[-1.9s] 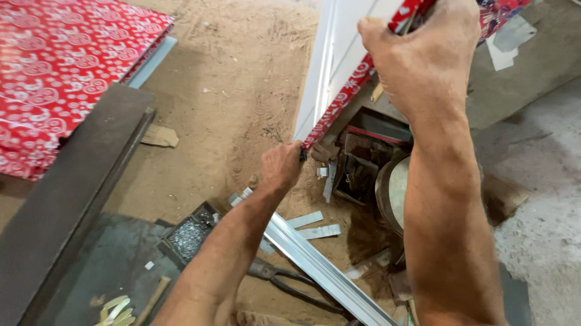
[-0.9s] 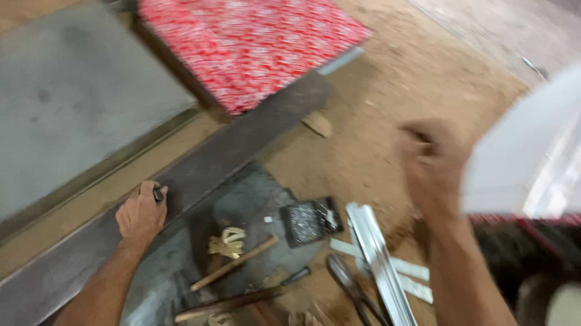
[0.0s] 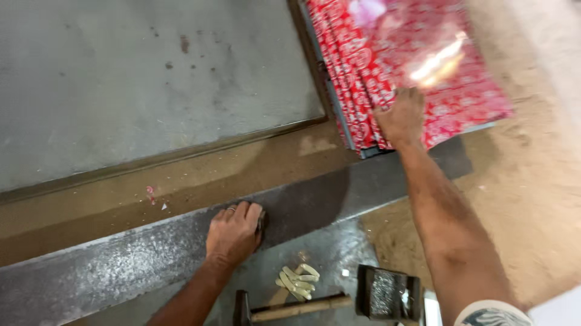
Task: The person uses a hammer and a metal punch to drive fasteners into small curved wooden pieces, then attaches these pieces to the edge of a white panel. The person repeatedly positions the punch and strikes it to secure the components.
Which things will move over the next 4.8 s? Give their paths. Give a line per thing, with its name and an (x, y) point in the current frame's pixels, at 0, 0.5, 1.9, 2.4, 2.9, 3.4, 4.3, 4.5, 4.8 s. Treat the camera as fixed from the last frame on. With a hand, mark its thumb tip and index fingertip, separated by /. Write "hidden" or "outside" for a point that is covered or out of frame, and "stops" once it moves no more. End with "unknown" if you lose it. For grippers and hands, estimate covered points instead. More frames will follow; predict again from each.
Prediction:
white panel with red patterned back and metal rib: (427, 63) (315, 131) (161, 125) (157, 138) (156, 162) stops
steel punch: (261, 220) hidden (166, 265) (125, 281) (72, 301) outside outside outside outside
left hand: (259, 221)/(254, 215) (269, 282)/(269, 250) (181, 250)/(177, 260) (151, 246)/(133, 243) (87, 278)/(86, 276) outside outside outside outside
right hand: (371, 100)/(395, 80) (341, 282)/(356, 251) (270, 218)/(266, 213) (283, 210)/(292, 199) (328, 262)/(330, 251) outside/(344, 318) outside (128, 320)/(138, 322) outside

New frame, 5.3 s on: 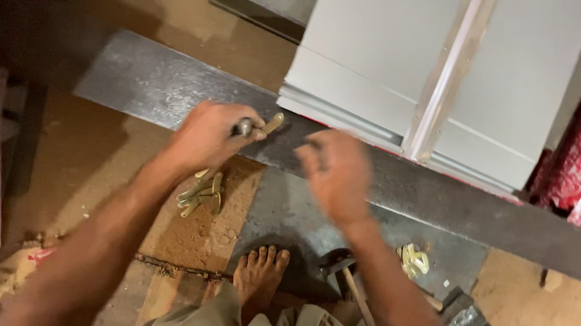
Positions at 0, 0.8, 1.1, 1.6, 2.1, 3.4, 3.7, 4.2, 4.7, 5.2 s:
white panel with red patterned back and metal rib: (449, 72) (448, 66) (448, 70) (447, 73) (447, 72) (452, 60) stops
steel punch: (243, 128) (253, 107) (256, 109) (254, 108) (247, 101) (285, 68) (287, 68) (293, 78) (304, 99) (303, 99)
small curved brass-colored strip: (271, 124) (274, 103) (275, 101) (275, 100) (276, 111) (295, 135) stops
hammer with darker wooden handle: (354, 292) (354, 292) (354, 292) (354, 292) (354, 292) (369, 178) (333, 147) (360, 141) (354, 140) (355, 137)
left hand: (263, 137)/(265, 131) (249, 99)/(267, 98) (252, 98)/(269, 95) (256, 99)/(272, 94) (267, 111)/(267, 108) (295, 77)/(297, 58) (298, 77)/(298, 58) (301, 89)/(303, 75) (306, 105)/(306, 94) (307, 109)/(306, 95)
right hand: (302, 152)/(313, 142) (339, 135)/(344, 133) (340, 136)/(346, 133) (340, 135)/(346, 133) (337, 136)/(342, 134) (380, 208)/(388, 190) (347, 173)/(355, 144) (364, 169)/(377, 144) (372, 179)/(383, 148) (380, 175)/(391, 144)

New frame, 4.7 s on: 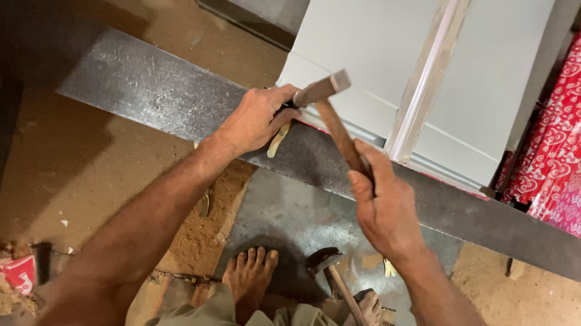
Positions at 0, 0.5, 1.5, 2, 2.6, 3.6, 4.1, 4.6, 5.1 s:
white panel with red patterned back and metal rib: (428, 72) (428, 72) (428, 72) (428, 72) (428, 72) (419, 72) (421, 78) (415, 77) (415, 83)
steel punch: (292, 102) (291, 102) hidden hidden (249, 101) (266, 136) (268, 119) (266, 117) (254, 99)
small curved brass-colored strip: (278, 140) (278, 140) (278, 140) (278, 140) (278, 140) (309, 138) (298, 132) stops
hammer with darker wooden handle: (343, 140) (344, 138) (363, 291) stops
left hand: (294, 108)/(294, 98) (296, 111)/(294, 98) (238, 228)/(231, 229) (225, 241)/(224, 229) (273, 120)/(260, 120) (263, 120)/(266, 117) (262, 115)/(263, 106) (264, 117)/(265, 108) (271, 105)/(268, 100)
right hand: (359, 178)/(369, 148) (367, 174)/(377, 144) (379, 284)/(379, 286) (398, 265)/(402, 266) (418, 221)/(416, 216) (306, 150)/(316, 137) (299, 149)/(308, 142) (295, 148)/(303, 143) (304, 159)/(313, 148)

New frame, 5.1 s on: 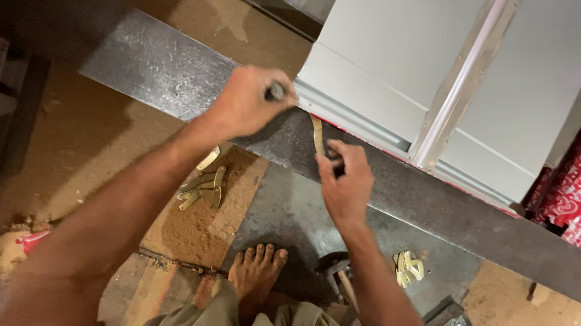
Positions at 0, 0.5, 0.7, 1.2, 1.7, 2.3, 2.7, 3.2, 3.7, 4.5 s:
steel punch: (275, 91) (296, 84) (297, 81) (293, 78) (292, 78) (304, 81) (315, 92) (296, 91) (315, 87) (317, 91)
hammer with darker wooden handle: (371, 300) (371, 300) (371, 300) (371, 300) (371, 300) (371, 300) (371, 300) (370, 318) (385, 286) (367, 129)
left hand: (292, 99)/(290, 93) (303, 101)/(300, 92) (302, 103)/(298, 93) (305, 97)/(296, 95) (307, 90)/(300, 89) (309, 95)/(313, 75) (311, 104)/(315, 88) (302, 101)/(302, 89) (314, 102)/(319, 82) (314, 101)/(319, 86)
right hand: (321, 158)/(332, 147) (357, 207)/(360, 201) (350, 174)/(352, 169) (311, 102)/(314, 89) (318, 103)/(322, 93) (311, 108)/(316, 98) (316, 108)/(319, 97) (341, 277)/(361, 273) (371, 279)/(382, 276) (362, 123)/(379, 122)

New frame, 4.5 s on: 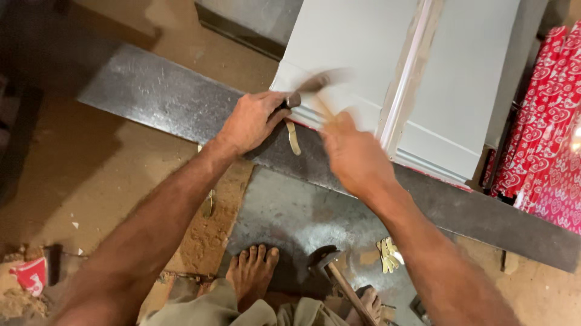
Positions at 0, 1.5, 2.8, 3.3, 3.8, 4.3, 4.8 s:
white panel with red patterned back and metal rib: (409, 68) (409, 68) (409, 68) (417, 75) (428, 79) (398, 90) (419, 96)
steel punch: (290, 101) (278, 91) (244, 81) (285, 133) (292, 125) (265, 149) (281, 164)
hammer with darker wooden handle: (334, 122) (337, 109) (331, 123) (395, 244) (329, 283) (432, 268) (469, 222)
left hand: (288, 111)/(291, 97) (278, 101)/(279, 88) (245, 78)/(245, 74) (284, 160)/(280, 122) (297, 145)/(292, 121) (269, 153)/(265, 139) (276, 169)/(306, 152)
right hand: (332, 122)/(345, 121) (329, 126)/(341, 130) (323, 118)/(319, 137) (385, 249)/(392, 244) (318, 287)/(322, 268) (408, 272)/(416, 271) (436, 233)/(450, 220)

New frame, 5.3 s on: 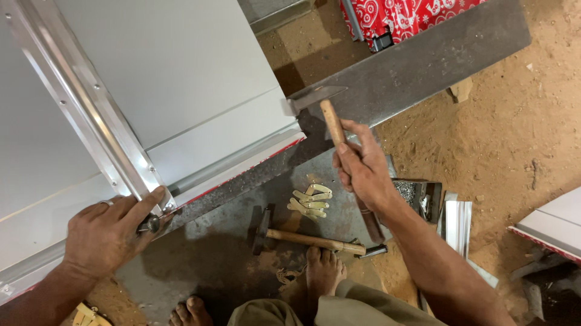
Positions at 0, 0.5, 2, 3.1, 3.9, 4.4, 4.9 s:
white panel with red patterned back and metal rib: (91, 109) (83, 114) (108, 90) (118, 80) outside outside (159, 0)
steel punch: (150, 224) (144, 226) (158, 208) (203, 181) (237, 139) (243, 137) (236, 142)
hammer with darker wooden handle: (341, 145) (339, 147) (376, 164) (372, 117) outside (6, 187) (23, 134)
left hand: (157, 229)/(161, 188) (153, 227)/(159, 190) (166, 211)/(166, 178) (218, 192)/(206, 160) (245, 157)/(217, 132) (251, 153)/(220, 130) (247, 160)/(213, 131)
right hand: (345, 147)/(343, 125) (336, 151)/(336, 131) (383, 172)/(374, 159) (393, 142)/(386, 109) outside outside/(12, 196) (24, 144)/(36, 133)

